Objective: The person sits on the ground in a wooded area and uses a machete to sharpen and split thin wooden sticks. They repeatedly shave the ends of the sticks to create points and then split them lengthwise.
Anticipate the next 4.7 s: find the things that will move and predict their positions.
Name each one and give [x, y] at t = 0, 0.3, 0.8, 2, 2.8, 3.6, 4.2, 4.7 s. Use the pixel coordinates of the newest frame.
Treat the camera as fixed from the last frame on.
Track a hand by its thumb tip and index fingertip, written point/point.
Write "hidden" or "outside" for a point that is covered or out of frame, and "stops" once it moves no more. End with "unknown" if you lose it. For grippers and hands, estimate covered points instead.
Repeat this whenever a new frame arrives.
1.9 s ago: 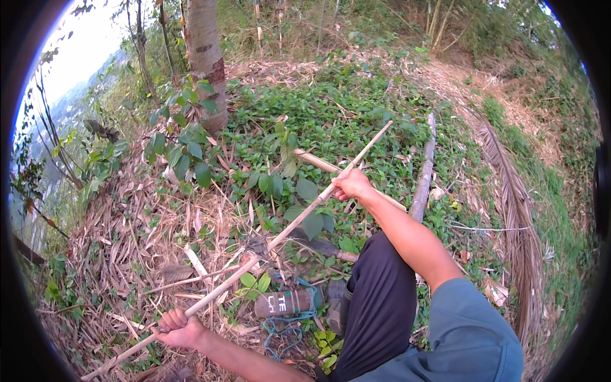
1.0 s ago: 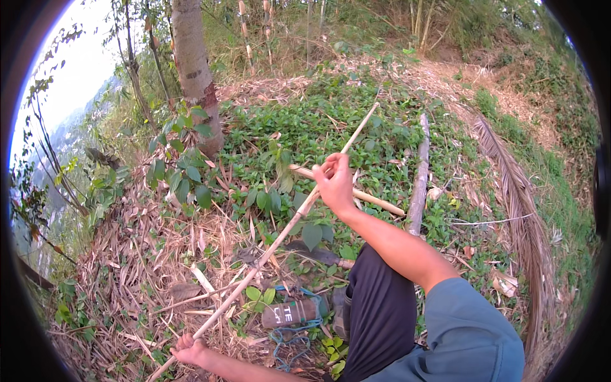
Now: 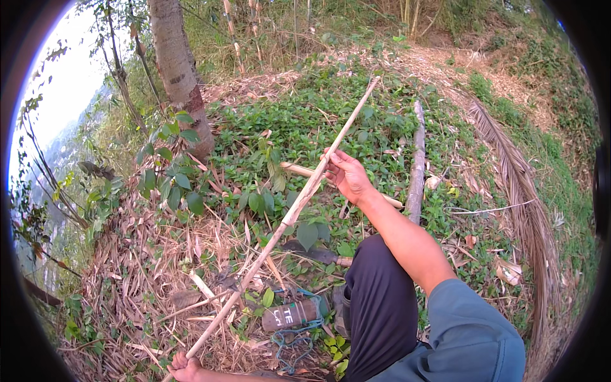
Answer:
long thin bamboo stick: [276, 237] [268, 239] [268, 246] [265, 244] [269, 248] [264, 243] [264, 241] [267, 238]
left hand: [164, 363]/[175, 367] [167, 361]/[173, 359] [167, 365]/[174, 364] [177, 352]/[182, 349] [182, 350]/[185, 346] [181, 345]/[182, 343] [176, 348]/[181, 346] [173, 347]/[180, 346]
right hand: [334, 153]/[327, 149] [335, 155]/[331, 156] [318, 167]/[313, 166] [319, 167]/[308, 169] [285, 222]/[284, 232] [308, 189]/[301, 174] [301, 191]/[292, 179] [300, 189]/[298, 186]

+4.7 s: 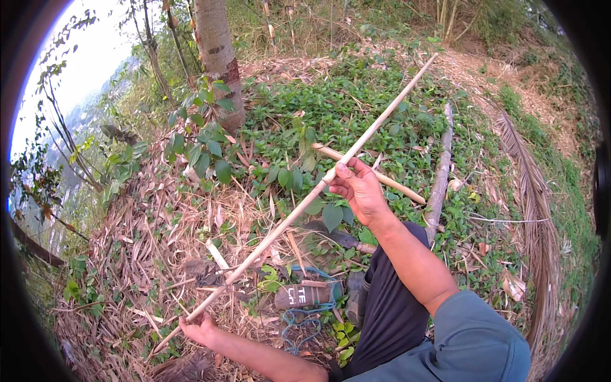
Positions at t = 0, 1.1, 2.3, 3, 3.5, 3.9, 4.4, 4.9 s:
long thin bamboo stick: [296, 212] [294, 212] [251, 252] [261, 270] [266, 276] [266, 283] [248, 278] [271, 222]
left hand: [177, 317]/[184, 316] [175, 328]/[185, 326] outside [195, 322]/[196, 313] [183, 321]/[180, 314] [182, 332]/[180, 324] [179, 337]/[178, 338] [176, 309]/[187, 285]
right hand: [339, 166]/[336, 163] [342, 164]/[340, 164] [377, 138]/[371, 142] [436, 127]/[427, 127] [447, 136]/[436, 135] [443, 140]/[436, 143] [433, 176]/[433, 182] [429, 181]/[430, 184]

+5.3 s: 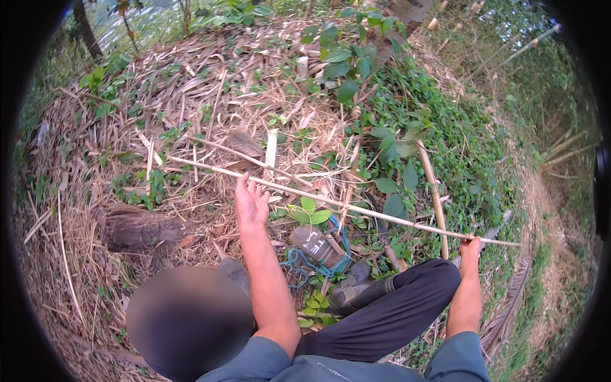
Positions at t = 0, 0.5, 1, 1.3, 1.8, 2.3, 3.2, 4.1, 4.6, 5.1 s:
long thin bamboo stick: [344, 205] [371, 204] [405, 208] [381, 216] [386, 215] [387, 216] [378, 255] [376, 253] stops
machete with wooden handle: [384, 234] [384, 234] [384, 234] [384, 234] [389, 237] [428, 331] [430, 302] [429, 288] [424, 289] [423, 287]
left hand: [245, 171]/[245, 179] [335, 191]/[334, 177] [369, 197]/[364, 188] [335, 189]/[326, 184] [352, 194]/[337, 189] [350, 196]/[340, 189] [346, 219]/[341, 206] [397, 276]/[392, 271] stops
right hand: [477, 235]/[472, 232] [481, 227]/[474, 223] [449, 241]/[443, 240] [383, 254]/[387, 253] [386, 265]/[393, 255] [396, 359]/[403, 360] [404, 320]/[403, 327] [404, 314]/[410, 317] stops

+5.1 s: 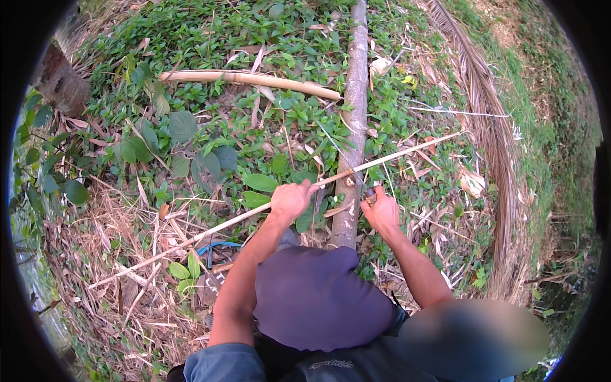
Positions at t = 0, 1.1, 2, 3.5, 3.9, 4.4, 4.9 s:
long thin bamboo stick: [269, 205] [270, 202] [266, 210] [270, 216] [269, 216] [272, 216] [268, 219]

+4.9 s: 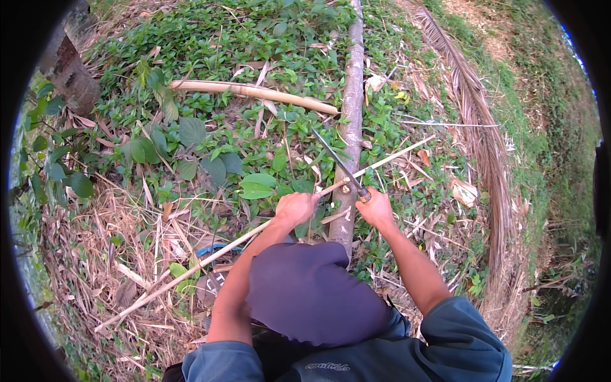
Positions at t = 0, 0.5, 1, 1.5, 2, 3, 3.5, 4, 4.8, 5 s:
long thin bamboo stick: [267, 224] [267, 227] [266, 229] [269, 226] [271, 227] [248, 215] [156, 294] [202, 277] [204, 300] [195, 314]
machete with wooden handle: [345, 169] [344, 172] [338, 170] [346, 172] [337, 171] [403, 214] [401, 275] stops
left hand: [317, 195]/[305, 205] [320, 194]/[306, 208] [319, 198]/[307, 205] [316, 200]/[306, 203] [318, 203]/[306, 205] [272, 189]/[262, 194] [195, 245]/[178, 243] [213, 239]/[197, 239] [228, 237]/[212, 244] [210, 240]/[185, 244]
right hand: [360, 203]/[367, 198] [361, 204]/[367, 196] [360, 201]/[366, 194] [362, 206]/[369, 201] [358, 204]/[364, 196] [392, 222]/[413, 207] [312, 191]/[319, 171] [322, 188]/[348, 182] [328, 193]/[351, 199] [326, 188]/[361, 176]

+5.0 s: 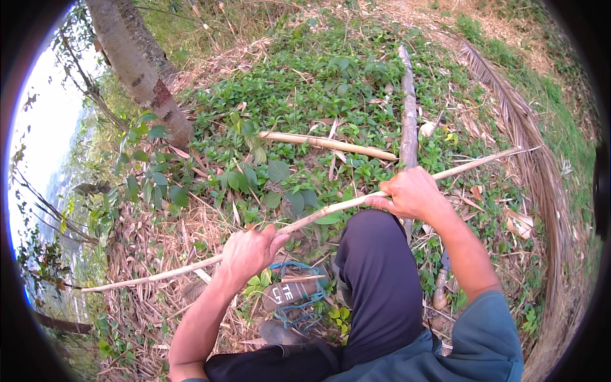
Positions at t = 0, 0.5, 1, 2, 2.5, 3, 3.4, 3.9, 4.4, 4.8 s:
long thin bamboo stick: [272, 236] [191, 273] [165, 311] stops
short thin bamboo stick: hidden [380, 166] [346, 173] [306, 208] [250, 203] [237, 217] [243, 211] [266, 215] [283, 227] [286, 231]
left hand: [286, 236]/[266, 240] [251, 252]/[240, 252] [219, 249]/[211, 237] [282, 232]/[273, 214] [169, 227]/[173, 222] [172, 232]/[176, 229] [177, 228]/[180, 224] [225, 241]/[219, 243] [249, 254]/[244, 258] [253, 257]/[246, 262]
right hand: [369, 204]/[398, 199] [346, 180]/[378, 167] [321, 180]/[345, 179] [298, 220]/[315, 206] [317, 191]/[324, 182] [296, 209]/[291, 198] [307, 200]/[315, 192] [322, 187]/[334, 180] [336, 186]/[356, 181] [343, 188]/[360, 182]

